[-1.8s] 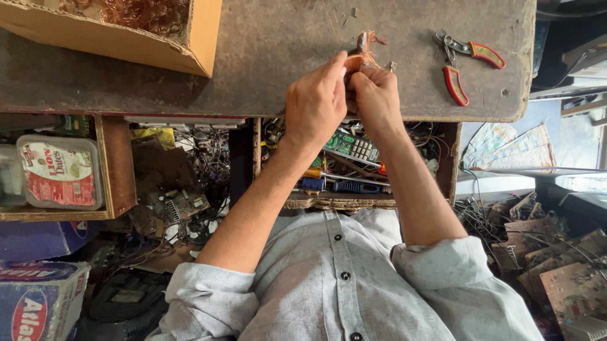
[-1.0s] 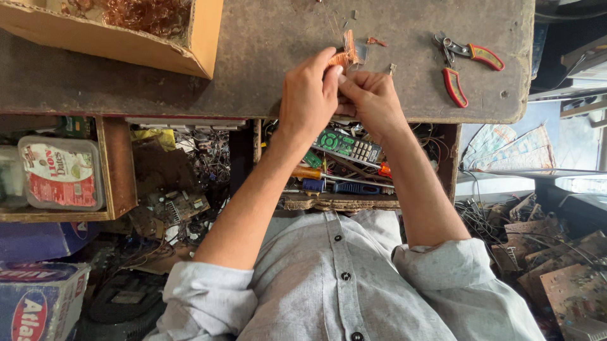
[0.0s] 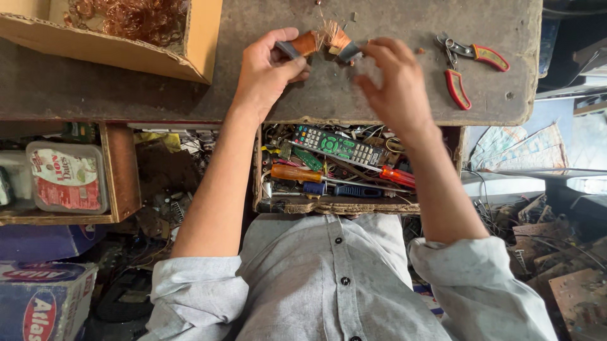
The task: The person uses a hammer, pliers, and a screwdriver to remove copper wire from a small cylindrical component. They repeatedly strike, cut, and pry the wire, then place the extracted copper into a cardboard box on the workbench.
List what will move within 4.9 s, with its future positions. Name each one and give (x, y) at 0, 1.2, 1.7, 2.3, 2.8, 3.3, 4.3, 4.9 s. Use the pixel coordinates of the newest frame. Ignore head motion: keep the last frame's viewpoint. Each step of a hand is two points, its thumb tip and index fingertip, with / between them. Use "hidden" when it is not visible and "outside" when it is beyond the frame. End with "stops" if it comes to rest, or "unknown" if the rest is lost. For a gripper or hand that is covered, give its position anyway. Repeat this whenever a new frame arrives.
copper wire-wound coil component: (320, 43) (315, 62) (314, 74) (320, 68) (322, 75) stops
long red-handled screwdriver: (374, 170) (374, 170) (376, 172) (422, 173) (382, 170) (377, 169) (380, 165) (361, 166)
left hand: (303, 60)/(299, 34) (294, 40)/(297, 54) (303, 81)/(294, 57) (303, 71)/(302, 73) (297, 65)/(298, 61) (309, 94)/(294, 66) (311, 96)/(304, 66) (312, 95)/(303, 64)
right hand: (363, 74)/(366, 47) (374, 78)/(377, 66) (403, 175)/(406, 157) (426, 215)/(436, 184) (395, 213)/(403, 186) (393, 213)/(398, 184) (401, 209)/(405, 181) (385, 211)/(381, 190)

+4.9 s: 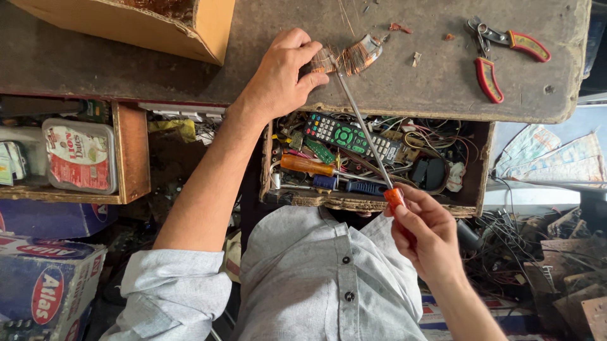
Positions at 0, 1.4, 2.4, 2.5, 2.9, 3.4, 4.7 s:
copper wire-wound coil component: (343, 59) (352, 59) (334, 57) (339, 64) (346, 57) (348, 54) (324, 63)
long red-handled screwdriver: (377, 159) (381, 178) stops
left hand: (327, 82)/(320, 48) (336, 83)/(326, 47) (338, 74)/(329, 43) (339, 79)/(331, 48) stops
right hand: (400, 209)/(397, 187) (399, 152)/(406, 136) (346, 62)/(348, 55) (349, 47)/(353, 45) (376, 9)/(377, 11) (359, 68)/(361, 63) (334, 58)/(335, 57)

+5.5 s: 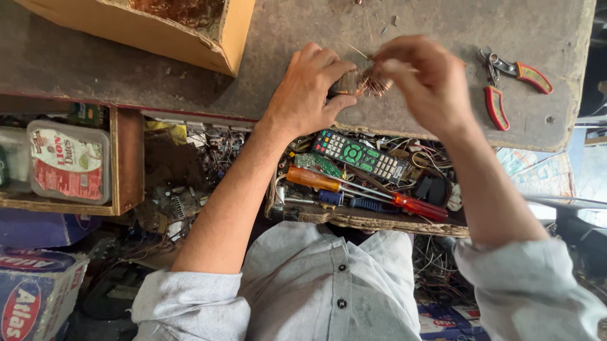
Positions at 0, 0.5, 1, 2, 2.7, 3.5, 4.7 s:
copper wire-wound coil component: (362, 81) (369, 69) (362, 68) (371, 71) (380, 78) (380, 81) (380, 100)
long red-handled screwdriver: (385, 196) (385, 196) (385, 196) (385, 196) (385, 196) (477, 232) (478, 218)
red and yellow cutting pliers: (506, 80) (498, 80) (498, 100) (422, 103) (499, 86) (499, 91) (499, 91)
left hand: (355, 103)/(351, 65) (364, 83)/(349, 66) (360, 80)/(343, 75) (371, 91)/(368, 85) (374, 85)/(378, 91) (377, 95)/(367, 113) (391, 131)/(389, 140)
right hand: (396, 64)/(394, 48) (466, 133)/(514, 56) (483, 135)/(515, 72) (421, 137)/(451, 60) (476, 118)/(520, 64) (479, 251)/(493, 235) (500, 259)/(500, 225)

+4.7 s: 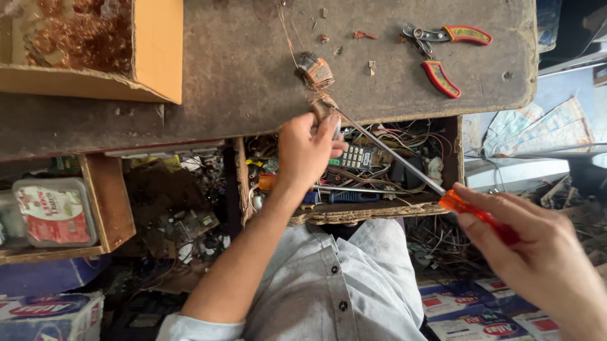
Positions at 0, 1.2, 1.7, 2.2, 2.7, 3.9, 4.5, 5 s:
copper wire-wound coil component: (318, 85) (327, 98) (329, 98) (327, 96) (326, 98) (312, 93) (314, 91) (307, 89)
long red-handled screwdriver: (432, 185) (417, 199) (407, 201) (409, 197) (418, 192) (414, 164) (388, 174) (348, 161)
left hand: (335, 114)/(339, 123) (346, 131)/(350, 131) (347, 131)/(353, 130) (343, 130)/(348, 128) (325, 129)/(330, 141) (305, 117)/(307, 138) (306, 118)/(309, 135) (301, 117)/(309, 136)
right hand: (466, 222)/(462, 187) (490, 234)/(478, 197) (475, 236)/(464, 207) (472, 237)/(476, 202) (492, 230)/(490, 200) (493, 189)/(476, 169) (455, 208)/(448, 187) (415, 200)/(410, 177)

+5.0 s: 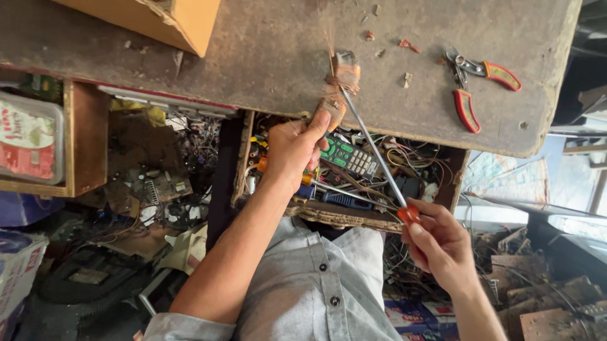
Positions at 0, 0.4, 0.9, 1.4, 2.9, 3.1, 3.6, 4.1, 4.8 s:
copper wire-wound coil component: (340, 89) (340, 90) (340, 88) (338, 90) (340, 87) (345, 88) (342, 88) (337, 67) (338, 57)
long red-handled screwdriver: (390, 180) (473, 177) (412, 204) (349, 192) stops
orange-handled screwdriver: (311, 181) (311, 181) (311, 181) (312, 184) (413, 149) (415, 148) (404, 144) (299, 170) (299, 170)
red and yellow cutting pliers: (473, 81) (473, 81) (473, 81) (473, 81) (473, 81) (473, 81) (473, 81) (473, 81) (496, 81)
left hand: (327, 116)/(328, 136) (330, 117)/(327, 139) (330, 117)/(328, 137) (328, 120)/(328, 135) (330, 128)/(332, 136) (329, 127)/(330, 136) (329, 124)/(331, 131) (319, 79)/(311, 82) (330, 81)/(327, 73)
right hand: (414, 225)/(412, 201) (424, 190)/(443, 162) (461, 218)/(440, 195) (337, 195)/(339, 194) (435, 177)/(424, 157) (425, 175)/(414, 152) (426, 172)/(422, 157) (410, 149)/(444, 105) (486, 105)/(495, 55)

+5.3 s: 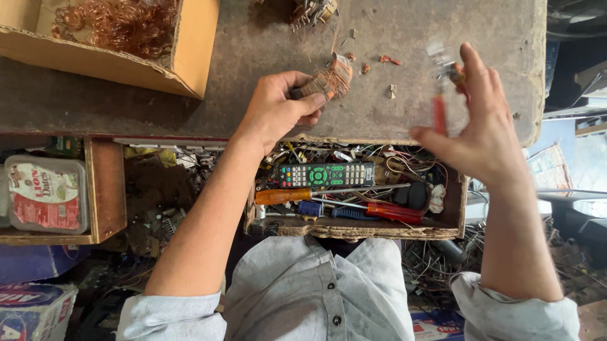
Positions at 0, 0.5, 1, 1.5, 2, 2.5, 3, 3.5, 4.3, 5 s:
red and yellow cutting pliers: (448, 85) (366, 105) (367, 111) (368, 119) (373, 120) (423, 92) (369, 104) (366, 107) (362, 118) (400, 114)
left hand: (323, 101)/(322, 93) (324, 98)/(323, 93) (328, 103)/(324, 96) (329, 105)/(325, 96) (327, 107)/(329, 98) (318, 95)/(319, 93) (313, 88)/(306, 99) (315, 85)/(311, 96) (319, 91)/(322, 96) (331, 101)/(334, 101)
right hand: (423, 132)/(465, 52) (368, 147)/(386, 71) (367, 146)/(381, 76) (367, 146)/(380, 96) (383, 142)/(367, 143) (414, 132)/(438, 65) (373, 137)/(383, 64) (365, 144)/(378, 76) (367, 144)/(370, 105) (396, 150)/(421, 80)

